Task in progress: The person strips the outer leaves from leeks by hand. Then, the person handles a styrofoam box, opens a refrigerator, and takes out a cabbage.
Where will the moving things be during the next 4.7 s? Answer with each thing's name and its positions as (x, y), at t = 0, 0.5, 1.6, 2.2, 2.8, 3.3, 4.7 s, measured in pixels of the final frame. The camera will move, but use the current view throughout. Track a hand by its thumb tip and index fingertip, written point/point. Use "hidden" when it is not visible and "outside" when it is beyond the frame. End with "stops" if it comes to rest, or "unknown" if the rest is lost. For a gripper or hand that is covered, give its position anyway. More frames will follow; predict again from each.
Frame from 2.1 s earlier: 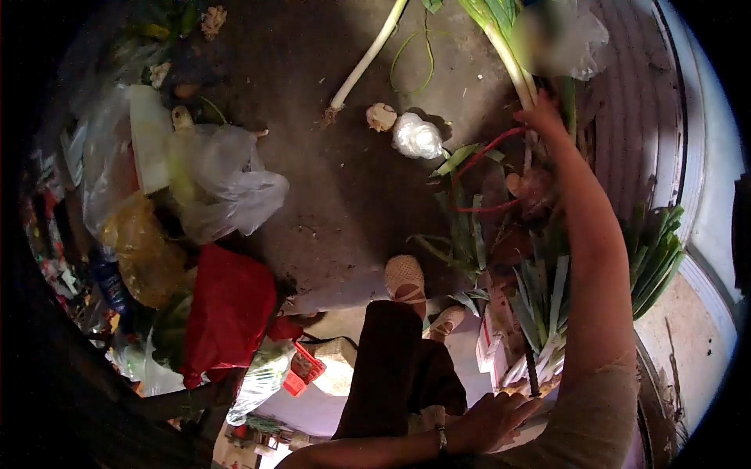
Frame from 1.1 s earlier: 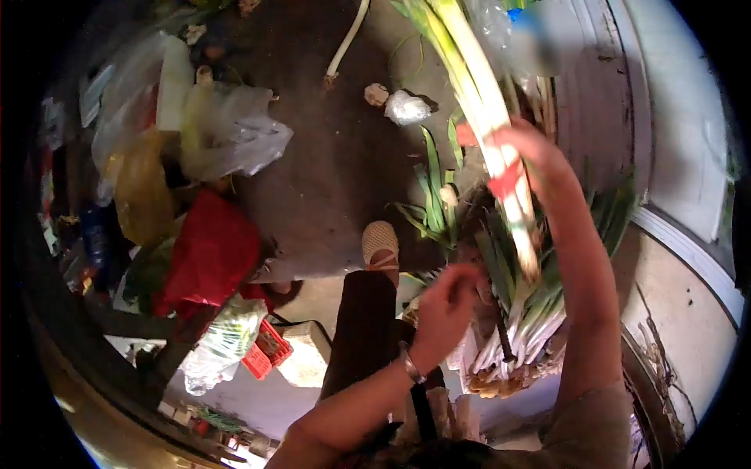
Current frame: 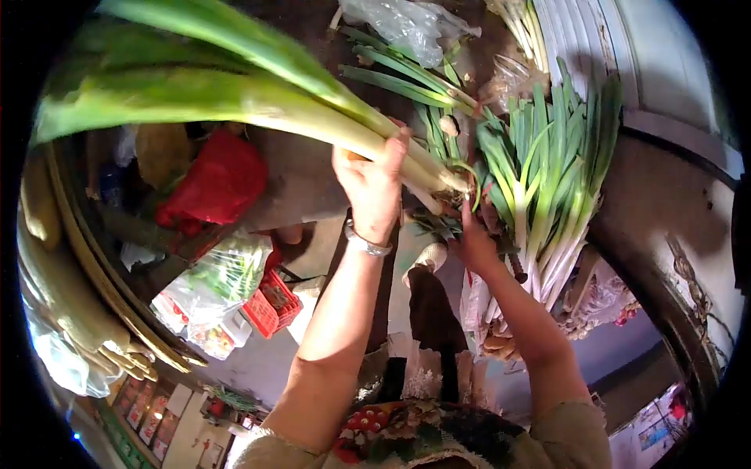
bunch of thick leeks: (299, 115) (419, 149) (487, 200) (475, 199) (471, 192) (481, 188) (468, 170)
red plastic tie: (472, 199) (418, 160) stops
handful of long leek leaves: hidden hidden hidden (543, 160) (511, 85) (559, 100) (666, 212)
left hand: (405, 136)/(383, 121) (456, 204)/(458, 191) (491, 281)/(504, 252) (486, 278)/(493, 253) (475, 243)/(465, 225) (486, 249)/(467, 219) (460, 230)/(445, 211)
right hand: (452, 242)/(468, 199) (482, 263)/(480, 239) (551, 122)/(553, 107) (524, 127)/(530, 122) (491, 115)/(506, 111) (528, 110)/(536, 100) (654, 217)/(646, 199)

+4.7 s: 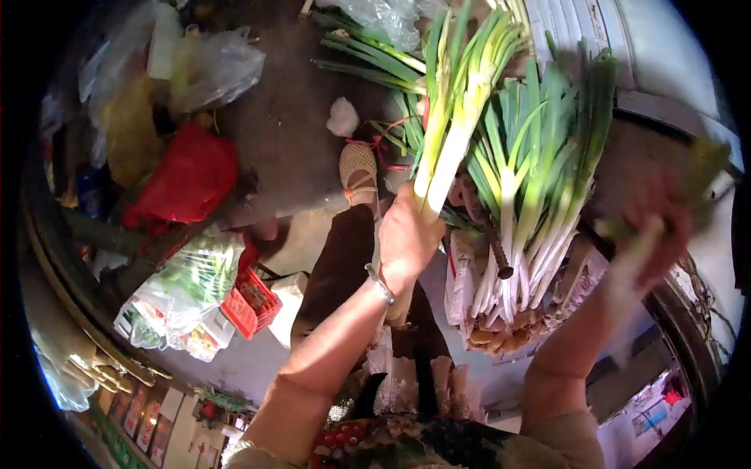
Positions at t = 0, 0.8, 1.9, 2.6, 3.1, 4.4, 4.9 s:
bunch of thick leeks: (446, 152) (430, 155) (455, 163) (442, 164) (436, 167) (490, 161) (493, 165)
handful of long leek leaves: (675, 199) (490, 141) (506, 94) (518, 94) (592, 138) (645, 165) (608, 94)
left hand: (438, 221)/(420, 199) (434, 218)/(420, 195) (456, 238)/(463, 195) (438, 215)/(463, 197) (436, 213)/(447, 179) (467, 269)/(483, 219) (474, 270)/(483, 228)
right hand: (661, 204)/(653, 184) (462, 180)/(460, 163) (491, 97)/(475, 93) (495, 86)/(489, 89) (576, 158)/(580, 185) (619, 174)/(614, 164) (582, 78)/(579, 76)

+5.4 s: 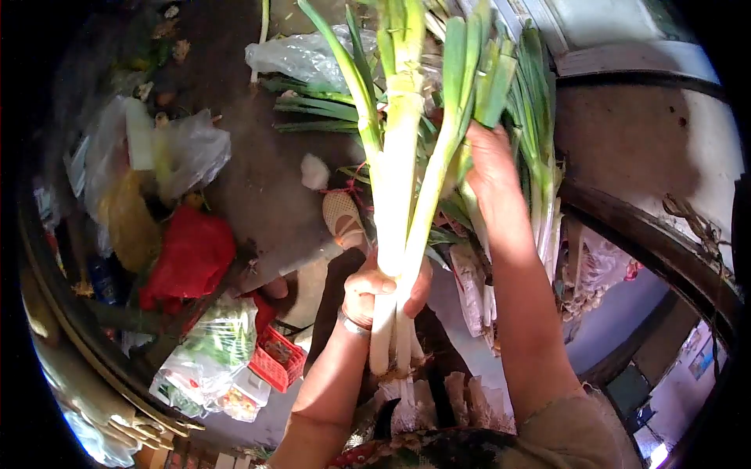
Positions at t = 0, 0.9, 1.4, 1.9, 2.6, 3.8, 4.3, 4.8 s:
bunch of thick leeks: (402, 193) (359, 197) (358, 198) (353, 199) (430, 208) (543, 210) (555, 160) (555, 160)
pair of leeks: (326, 108) (326, 108) (326, 108) (326, 108) (326, 108) (326, 108) (326, 108) (343, 115)
handful of long leek leaves: (493, 88) (466, 65) (484, 63) (557, 174) (568, 246) hidden hidden hidden
left hand: (387, 283)/(421, 249) (327, 267)/(383, 239) (324, 272)/(372, 295) (353, 264)/(395, 249) (463, 281)/(476, 274) (529, 348)/(537, 315) (502, 337)/(512, 321) (465, 316)/(482, 289)
right hand: (458, 114)/(458, 105) (444, 62)/(429, 56) (454, 59)/(458, 48) (539, 162)/(538, 146) (563, 253)/(583, 248) (535, 253)/(565, 227) (423, 151)/(423, 110) (368, 121)/(364, 99)

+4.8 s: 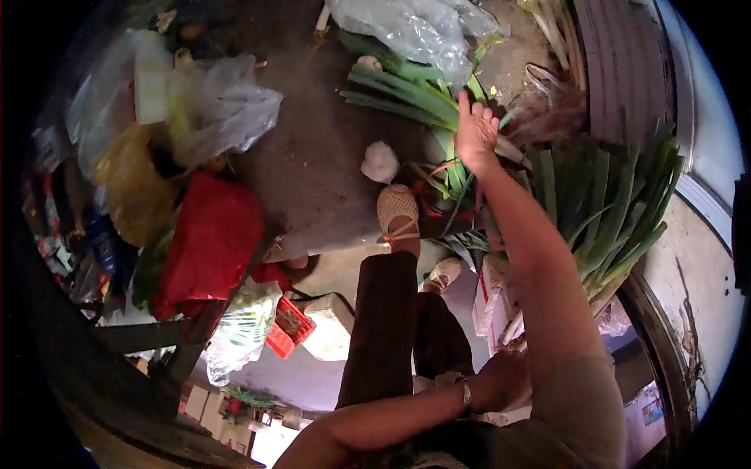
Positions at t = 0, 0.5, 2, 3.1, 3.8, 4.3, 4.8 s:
pair of leeks: (440, 111) (487, 47) (513, 212) (468, 227) (472, 226) (506, 252) (449, 236)
small wad of leek peelings: hidden hidden hidden (620, 297) (672, 261) (641, 251) (607, 241)
left hand: (526, 383)/(543, 361) (549, 352)/(557, 326) (548, 348)/(553, 313) (525, 331)/(531, 300) (523, 325)/(534, 305) (539, 355)/(557, 336) (504, 337)/(534, 318)
right hand: (463, 125)/(465, 97) (502, 87)/(507, 62) (559, 280)/(554, 237) (619, 306)/(604, 301) (665, 267)/(650, 255) (636, 133)/(630, 124) (611, 250)/(589, 254)

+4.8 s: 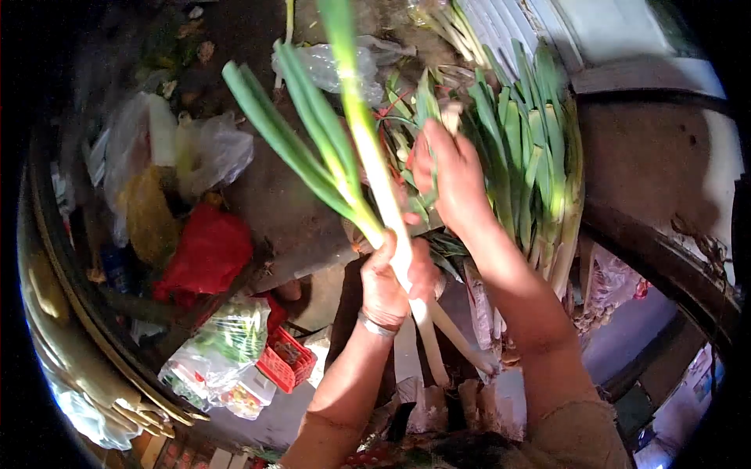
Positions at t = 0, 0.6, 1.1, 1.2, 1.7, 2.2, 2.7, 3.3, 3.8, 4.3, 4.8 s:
pair of leeks: (373, 205) (414, 195) (515, 220) (525, 226) (506, 205) stops
bunch of leeks with hairy roots: (460, 33) (460, 33) (460, 33) (460, 33) (460, 33) (460, 33) (449, 24) (434, 30) (426, 29) (422, 12) (368, 142)
small wad of leek peelings: (432, 117) (598, 275) hidden hidden hidden hidden hidden hidden hidden hidden hidden
left hand: (382, 232)/(417, 217) (478, 271)/(487, 230) (550, 314)/(545, 266) (540, 302)/(533, 261) (532, 298)/(535, 281) (507, 301)/(513, 291) (456, 194)/(458, 185) (451, 194)/(466, 169) (452, 200)/(465, 170) (462, 261)/(473, 226) (367, 199)/(377, 190)
right hand: (439, 121)/(430, 138) (590, 283)/(600, 271) (528, 324)/(552, 283) (534, 312)/(552, 284) (546, 276)/(551, 260) (427, 35)/(431, 21) (446, 42)/(468, 26) (435, 52)/(457, 30) (420, 43)/(439, 28) outside/(397, 0) (364, 108)/(350, 125)

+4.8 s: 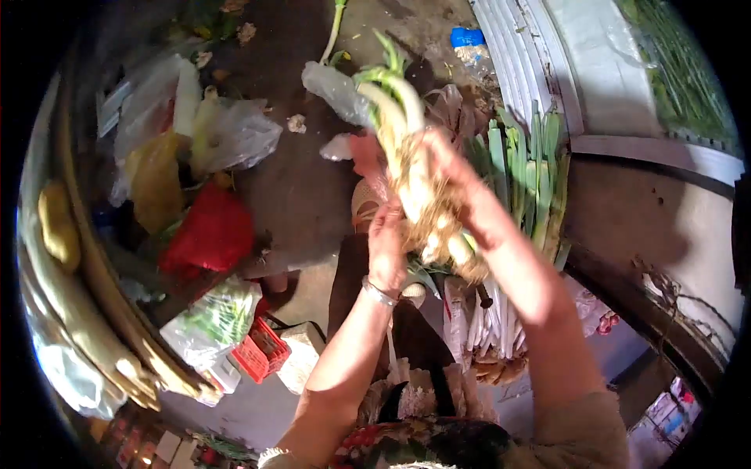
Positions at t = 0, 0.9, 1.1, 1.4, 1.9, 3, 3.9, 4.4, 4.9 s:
bunch of leeks with hairy roots: (413, 164) (383, 205) (383, 205) (379, 210) (391, 192) (381, 231) (382, 243) (401, 239) (417, 254)
pale leafless leek stalk: hidden hidden hidden hidden hidden (401, 194) (543, 269) (445, 323) (446, 333)
left hand: (397, 208)/(405, 202) (393, 249)/(383, 232) (390, 249)/(385, 233) (395, 255)/(400, 246) (425, 285)/(389, 235) (400, 267)/(411, 238) (404, 260)/(408, 239) (421, 271)/(420, 247) (430, 286)/(429, 264)
right hand: (419, 138)/(399, 147) (401, 231)/(407, 212) (405, 226)/(407, 211) (415, 207)/(414, 201) (387, 228)/(401, 185) (403, 185)/(401, 179) (595, 237)/(580, 231) (449, 337)/(447, 334) (448, 304)/(443, 309)

